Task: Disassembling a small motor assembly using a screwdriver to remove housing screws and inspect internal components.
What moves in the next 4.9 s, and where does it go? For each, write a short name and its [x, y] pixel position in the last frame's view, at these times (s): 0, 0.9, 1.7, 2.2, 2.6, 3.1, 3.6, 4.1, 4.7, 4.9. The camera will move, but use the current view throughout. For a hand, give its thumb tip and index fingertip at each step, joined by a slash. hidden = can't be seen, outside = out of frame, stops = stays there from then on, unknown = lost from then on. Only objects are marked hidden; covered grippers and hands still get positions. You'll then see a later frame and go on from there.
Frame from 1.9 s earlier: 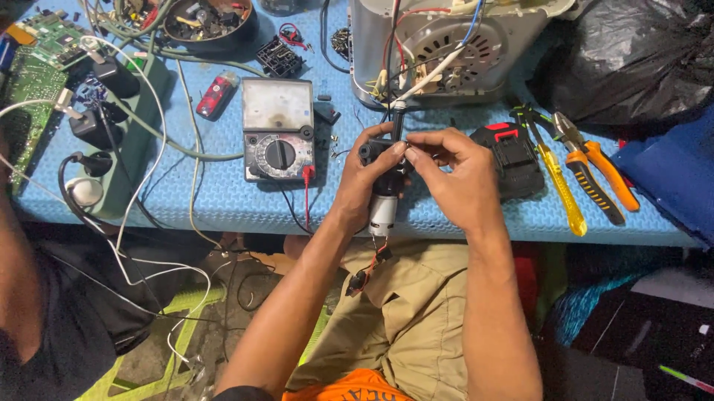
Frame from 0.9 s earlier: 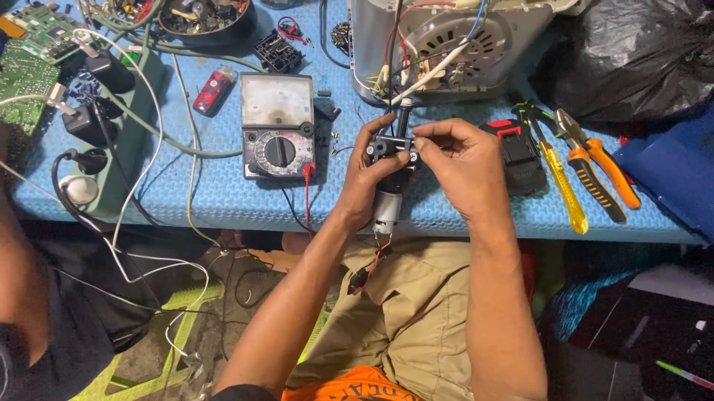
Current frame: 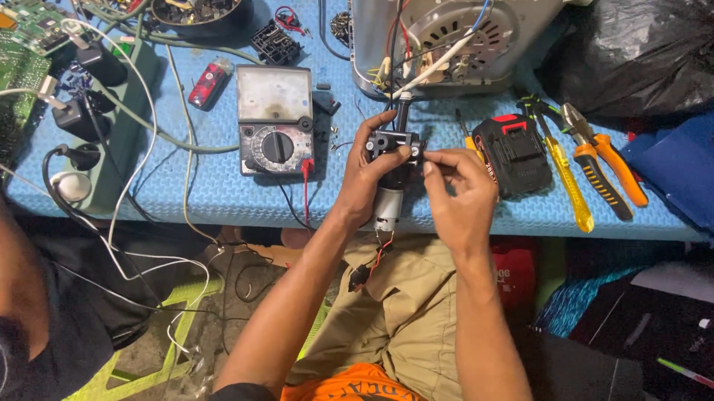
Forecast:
right hand: [428, 163]/[427, 154] [417, 166]/[425, 157] [417, 163]/[422, 159] [419, 166]/[423, 159] [417, 166]/[423, 159] [419, 166]/[425, 159] [421, 165]/[426, 161] [420, 167]/[428, 160] [419, 166]/[423, 166] [420, 167]/[422, 169]

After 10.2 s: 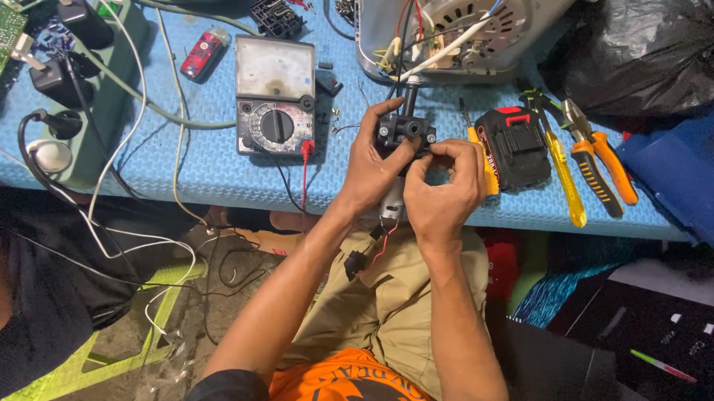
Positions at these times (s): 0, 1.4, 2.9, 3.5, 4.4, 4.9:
square black housing cover: hidden hidden [420, 137] [425, 142] [429, 143] [450, 154]
left hand: [416, 141]/[400, 98] [409, 138]/[397, 100] [394, 149]/[400, 103] [405, 168]/[410, 98] [425, 156]/[407, 107] [420, 141]/[401, 100]
right hand: [434, 154]/[434, 148] [452, 141]/[446, 134] [416, 141]/[419, 117] [416, 153]/[419, 128] [423, 152]/[424, 129] [445, 162]/[440, 135]

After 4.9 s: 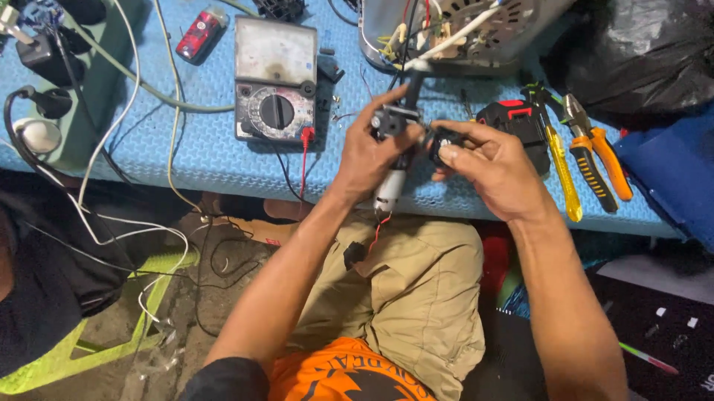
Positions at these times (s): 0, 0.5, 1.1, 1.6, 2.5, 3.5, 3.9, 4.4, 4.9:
black pump assembly with silver motor: [396, 150] [385, 156] [374, 160] stops
square black housing cover: [446, 147] [441, 149] [430, 146] stops
left hand: [416, 134]/[397, 92] [393, 130]/[394, 93] [358, 132]/[388, 92] [352, 129]/[385, 91] [350, 130]/[383, 90] [345, 135]/[388, 95] stops
right hand: [442, 155]/[436, 128] [450, 161]/[440, 123] [433, 159]/[433, 120] [435, 164]/[439, 121] stops

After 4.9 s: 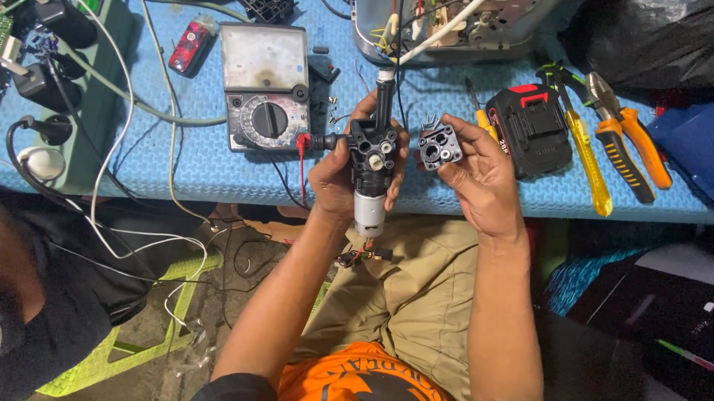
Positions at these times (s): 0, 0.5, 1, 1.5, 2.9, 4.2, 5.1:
black pump assembly with silver motor: [373, 167] [373, 168] [374, 167] [375, 167] [381, 161] [389, 166] [389, 166]
square black housing cover: [440, 146] [440, 147] [439, 146] [430, 144] [427, 153] hidden hidden
left hand: [338, 145]/[387, 94] [341, 146]/[389, 94] [340, 145]/[388, 94] [343, 142]/[389, 92] [365, 132]/[389, 83] [390, 149]/[397, 95] [400, 156]/[406, 109]
right hand: [437, 168]/[446, 119] [437, 168]/[448, 119] [435, 167]/[449, 118] [420, 163]/[443, 121] [408, 155]/[425, 124] [413, 160]/[413, 150] [416, 161]/[415, 152]

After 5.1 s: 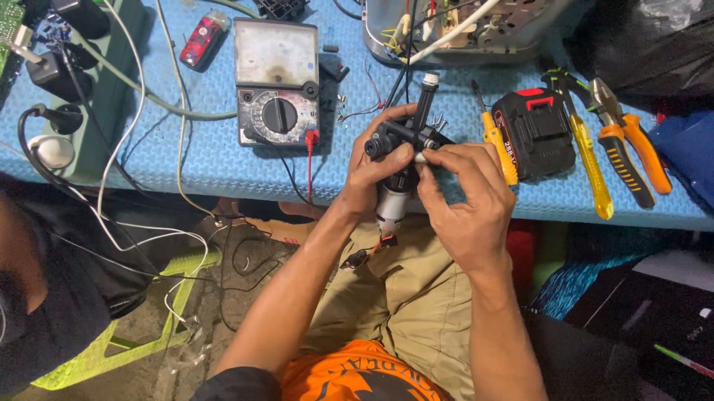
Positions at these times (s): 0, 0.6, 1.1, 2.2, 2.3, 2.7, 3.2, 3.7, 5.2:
black pump assembly with silver motor: [399, 165] [401, 163] [405, 155] [390, 160] [392, 159] [396, 157] [389, 156] [389, 162] [376, 166]
yellow-handled screwdriver: [495, 140] [495, 140] [495, 140] [495, 140] [495, 140] [495, 140] [492, 159] [516, 211] [444, 183]
left hand: [411, 155]/[418, 109] [413, 153]/[417, 105] [421, 158]/[397, 83] [354, 106]/[422, 107] [356, 104]/[420, 102] [382, 100]/[418, 98] [375, 94]/[413, 108] [388, 98]/[411, 122] [361, 103]/[399, 122]
right hand: [427, 160]/[427, 151] [427, 161]/[430, 150] [395, 210]/[425, 179] [415, 211]/[404, 174] [416, 210]/[406, 181] [483, 174]/[507, 152] [493, 185]/[506, 160] [522, 221]/[515, 187] [437, 187]/[428, 178]

